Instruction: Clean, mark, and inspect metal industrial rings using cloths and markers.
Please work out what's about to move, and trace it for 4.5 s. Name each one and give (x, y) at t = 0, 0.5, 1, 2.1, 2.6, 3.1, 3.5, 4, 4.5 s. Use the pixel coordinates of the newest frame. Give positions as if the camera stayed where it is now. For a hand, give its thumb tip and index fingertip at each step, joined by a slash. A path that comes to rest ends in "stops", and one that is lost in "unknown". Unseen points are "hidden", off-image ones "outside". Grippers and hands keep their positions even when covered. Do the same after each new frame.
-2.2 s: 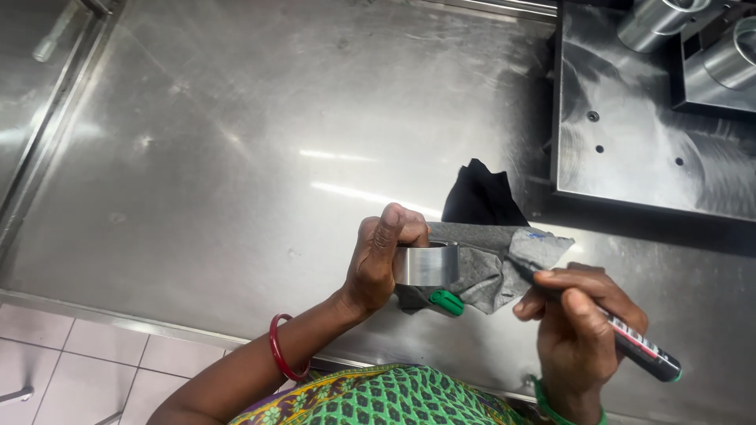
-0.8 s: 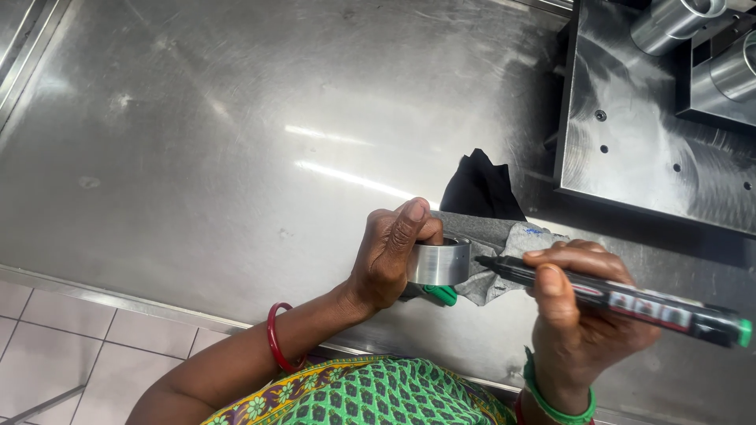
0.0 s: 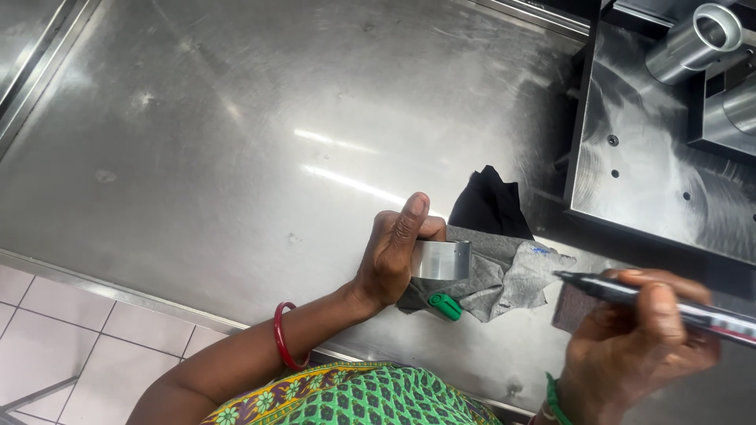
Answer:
shiny metal ring: (442, 260) (441, 264) (439, 264) (426, 275) (435, 283) (440, 291) stops
black marker with green end: (667, 307) (581, 295) (609, 294) (561, 291) (520, 283) (499, 280) (501, 281) (497, 282) (495, 284)
left hand: (413, 199)/(416, 259) (417, 204)/(421, 257) (417, 204)/(420, 257) (382, 214)/(423, 256) (407, 217)/(415, 279) (438, 237)/(431, 280) (435, 238)/(440, 279) (435, 239)/(443, 281) (436, 242)/(436, 283)
right hand: (648, 291)/(618, 292) (520, 264)/(526, 264) (543, 265)/(540, 262) (546, 277)/(544, 265) (495, 289)/(505, 247) (470, 296)/(472, 256) (468, 298)/(473, 261) stops

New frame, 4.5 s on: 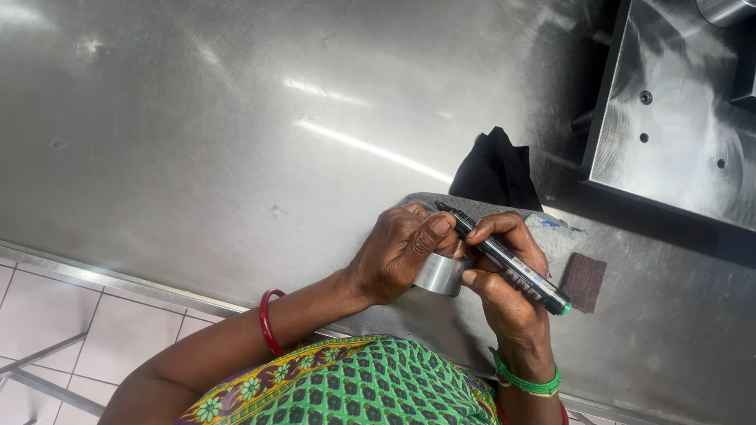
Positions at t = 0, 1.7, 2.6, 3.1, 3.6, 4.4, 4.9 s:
shiny metal ring: (439, 273) outside (527, 7) (533, 108) (509, 75) stops
black marker with green end: (504, 259) hidden hidden (738, 260) (746, 283) (631, 230) (574, 189)
green marker cap: (449, 275) (449, 275) (449, 275) (449, 275) (462, 260) (484, 234) (257, 140)
left hand: (439, 218)/(440, 259) (489, 19)/(507, 5) (503, 39)/(516, 12) (481, 147)/(490, 125) (480, 235)/(493, 219) (521, 242)/(545, 208) (484, 172)/(512, 144)

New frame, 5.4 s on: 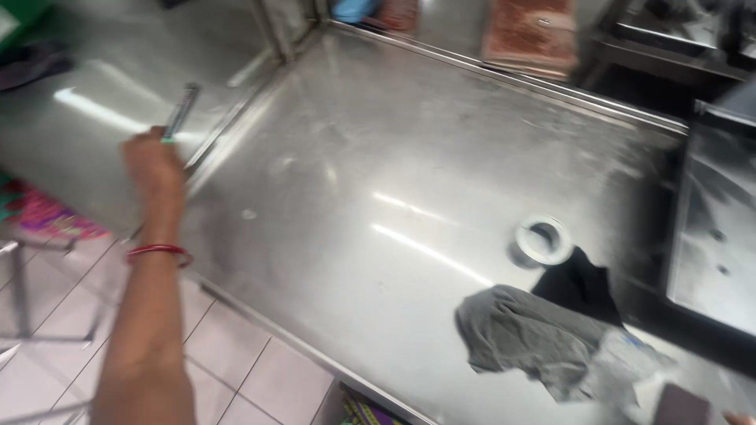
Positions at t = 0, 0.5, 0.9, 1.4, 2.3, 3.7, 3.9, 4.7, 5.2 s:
shiny metal ring: (541, 243) (541, 243) (541, 243) (582, 316) (563, 389) (540, 363) (537, 356) (530, 356) (529, 362)
gray cloth: (555, 346) (555, 346) (518, 409) (391, 305) (426, 303) stops
left hand: (167, 144)/(160, 139) (485, 339)/(501, 315) outside/(505, 424) (410, 324)/(397, 312) (542, 371)/(534, 355) (526, 358)/(523, 345) (513, 358)/(517, 339) (510, 352)/(513, 339) (527, 355)/(520, 340)
right hand: (721, 375)/(710, 377) outside outside (529, 323)/(559, 283) outside/(528, 349) (513, 393)/(525, 360) (510, 392)/(527, 358) (508, 393)/(529, 356) (516, 394)/(534, 363)

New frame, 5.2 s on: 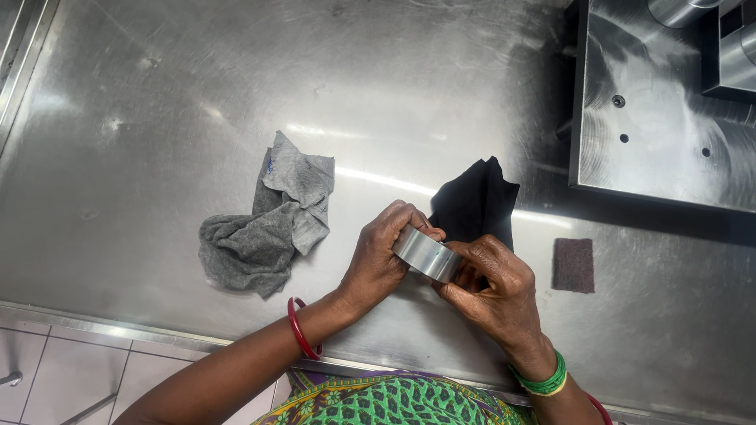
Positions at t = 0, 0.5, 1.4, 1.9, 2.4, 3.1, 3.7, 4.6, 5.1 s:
shiny metal ring: (426, 255) (430, 254) (444, 254) (462, 247) (478, 241) (475, 220) (475, 220) (472, 266) (480, 264)
black marker with green end: hidden hidden outside outside (278, 205) (608, 239) outside (642, 269) (585, 253)
green marker cap: hidden hidden outside outside (158, 235) (568, 266) (513, 295) (489, 217) (503, 217)
left hand: (438, 246)/(429, 234) (438, 251)/(429, 231) (441, 251)/(458, 211) (195, 78)/(181, 62) (70, 150)/(64, 152) (508, 267)/(504, 248) (499, 319)/(490, 311) (456, 219)/(454, 231) (471, 229)/(462, 230)

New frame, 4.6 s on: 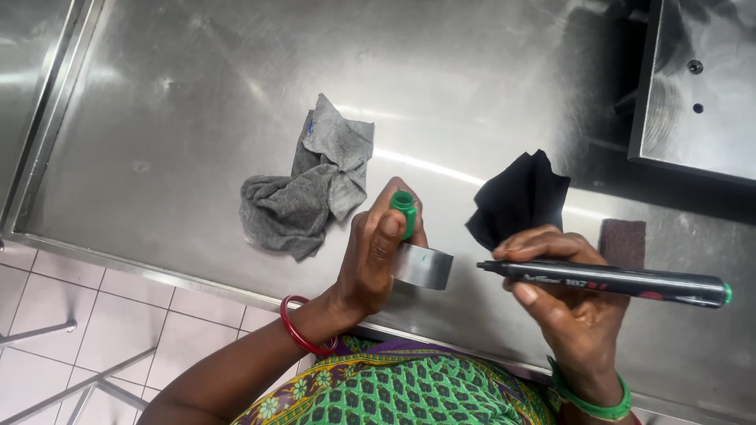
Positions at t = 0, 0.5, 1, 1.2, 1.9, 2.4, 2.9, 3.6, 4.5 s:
shiny metal ring: (422, 267) (420, 266) (420, 263) (419, 265) (414, 258) (406, 264) (406, 231) (358, 178) (455, 185)
black marker with green end: (605, 281) (554, 258) (538, 264) (547, 253) (549, 268) (578, 241) (626, 297) (645, 326) (581, 257)
green marker cap: (403, 213) (416, 213) (418, 210) (416, 213) (404, 207) (388, 215) (333, 213) (319, 222) (461, 256)
left hand: (396, 214)/(412, 227) (390, 225)/(416, 226) (400, 223)/(419, 224) (397, 224)/(420, 226) (375, 199)/(409, 228) (365, 203)/(404, 230) (405, 245)/(387, 194) (378, 223)/(356, 194) (476, 294)/(452, 246)
right hand: (523, 282)/(530, 249) (470, 275)/(472, 246) (459, 278)/(458, 249) (466, 263)/(470, 237) (470, 274)/(472, 246) (484, 246)/(491, 221) (570, 248)/(583, 231) (579, 267)/(584, 248) (559, 240)/(543, 246)

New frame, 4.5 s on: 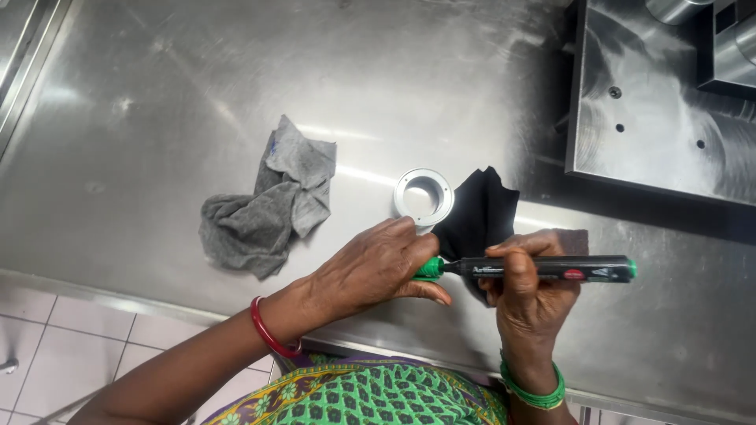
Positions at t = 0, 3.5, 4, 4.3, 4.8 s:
shiny metal ring: (423, 198) hidden hidden hidden outside
right hand: (520, 252)/(506, 258) outside outside outside outside

